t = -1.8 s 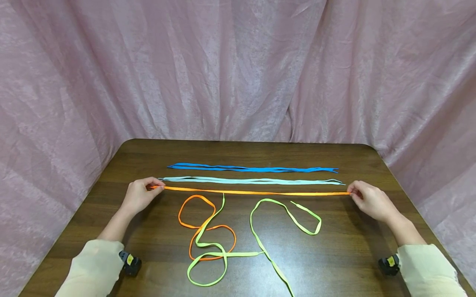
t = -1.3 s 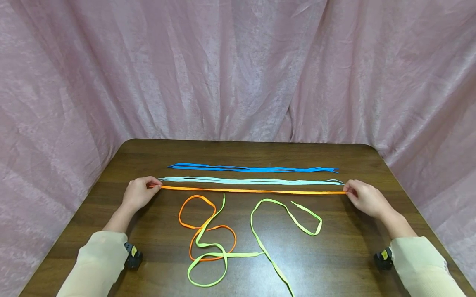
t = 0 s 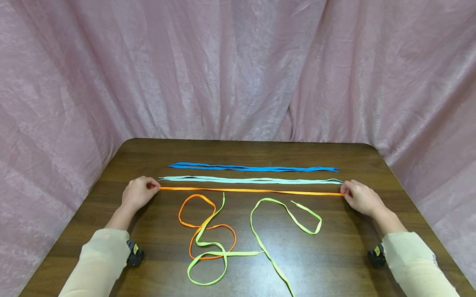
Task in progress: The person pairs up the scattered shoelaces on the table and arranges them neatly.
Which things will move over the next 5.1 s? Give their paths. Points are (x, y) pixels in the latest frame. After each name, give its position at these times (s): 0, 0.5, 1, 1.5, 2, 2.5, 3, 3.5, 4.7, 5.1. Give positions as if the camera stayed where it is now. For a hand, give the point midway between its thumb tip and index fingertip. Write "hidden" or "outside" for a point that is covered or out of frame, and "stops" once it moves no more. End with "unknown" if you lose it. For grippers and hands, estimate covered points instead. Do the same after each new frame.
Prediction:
orange shoelace: (202, 226) (202, 226) (202, 226) (202, 226) (202, 226) (202, 226) (202, 226) (202, 226) (205, 224) (213, 210)
left hand: (157, 188) (157, 190) (157, 190) (157, 191) (157, 195) (170, 200) (188, 211) (200, 221) (209, 228) (216, 232)
right hand: (341, 194) (342, 196) (339, 195) (331, 192) (307, 192) (273, 201) (247, 210) (228, 220) (229, 215) (233, 214)

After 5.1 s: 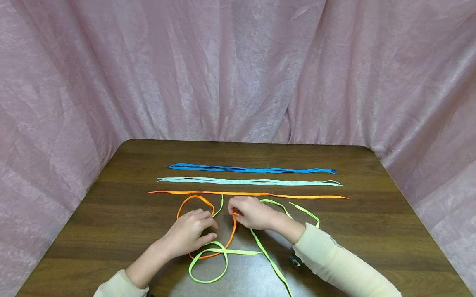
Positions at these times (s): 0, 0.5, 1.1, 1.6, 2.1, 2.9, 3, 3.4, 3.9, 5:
orange shoelace: (212, 211) (213, 210) (214, 209) (214, 209) (208, 225) (204, 217) (203, 216) (209, 212) (226, 206) (247, 197)
left hand: (214, 233) (227, 237) (228, 239) (225, 235) (213, 223) (198, 220) (196, 219) (193, 215) (188, 212) (168, 203)
right hand: (232, 215) (235, 211) (237, 209) (241, 208) (252, 211) (275, 205) (280, 203) (292, 201) (306, 197) (341, 192)

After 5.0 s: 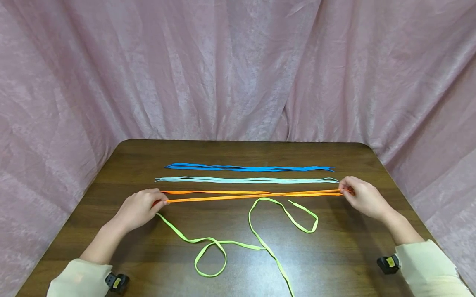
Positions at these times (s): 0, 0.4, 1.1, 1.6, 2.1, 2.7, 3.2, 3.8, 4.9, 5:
left hand: (166, 203) (156, 203) (148, 202) (148, 198) (153, 186) (153, 186) (153, 189) (154, 189) (178, 192) (183, 193)
right hand: (339, 190) (346, 191) (346, 194) (346, 194) (342, 189) (336, 188) (337, 190) (338, 192) (314, 199) (309, 201)

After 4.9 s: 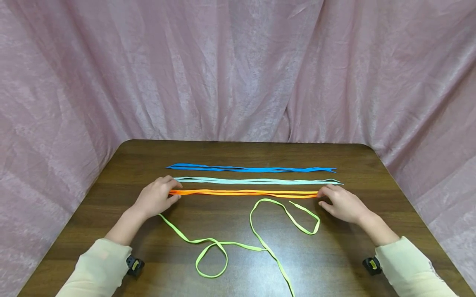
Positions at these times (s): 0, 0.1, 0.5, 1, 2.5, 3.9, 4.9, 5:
left hand: (179, 192) (185, 194) (204, 201) (226, 211) (283, 275) (264, 227) (193, 208) (187, 207)
right hand: (315, 200) (311, 203) (300, 209) (300, 204) (296, 197) (306, 196) (322, 199) (323, 200)

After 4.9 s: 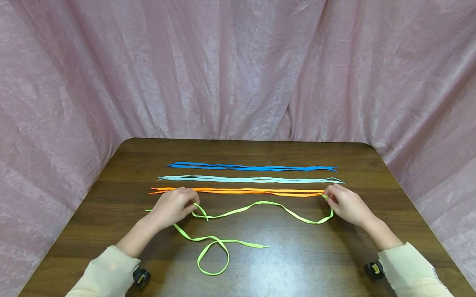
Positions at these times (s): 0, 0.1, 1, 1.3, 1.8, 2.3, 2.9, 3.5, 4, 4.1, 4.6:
left hand: (195, 206) (189, 205) (168, 199) (166, 199) (160, 198) (156, 197) (155, 198) (150, 200) stops
right hand: (323, 198) (325, 198) (341, 200) (344, 202) (347, 202) (348, 203) (347, 203) (345, 204) (345, 205) (345, 205) (340, 204)

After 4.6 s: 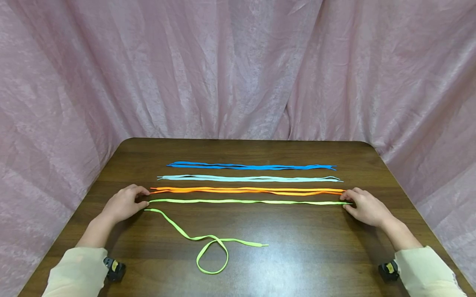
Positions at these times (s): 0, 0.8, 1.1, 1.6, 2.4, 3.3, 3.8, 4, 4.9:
neon green shoelace: (228, 255) (228, 255) (228, 255) (228, 255) (227, 255) (225, 253) (229, 236) (231, 223) (236, 217)
left hand: (148, 198) (157, 204) (160, 209) (157, 212) (147, 214) (145, 209) stops
right hand: (339, 203) (302, 205) (285, 211) (267, 219) (250, 238) (255, 236) (274, 220) (288, 212) (327, 205)

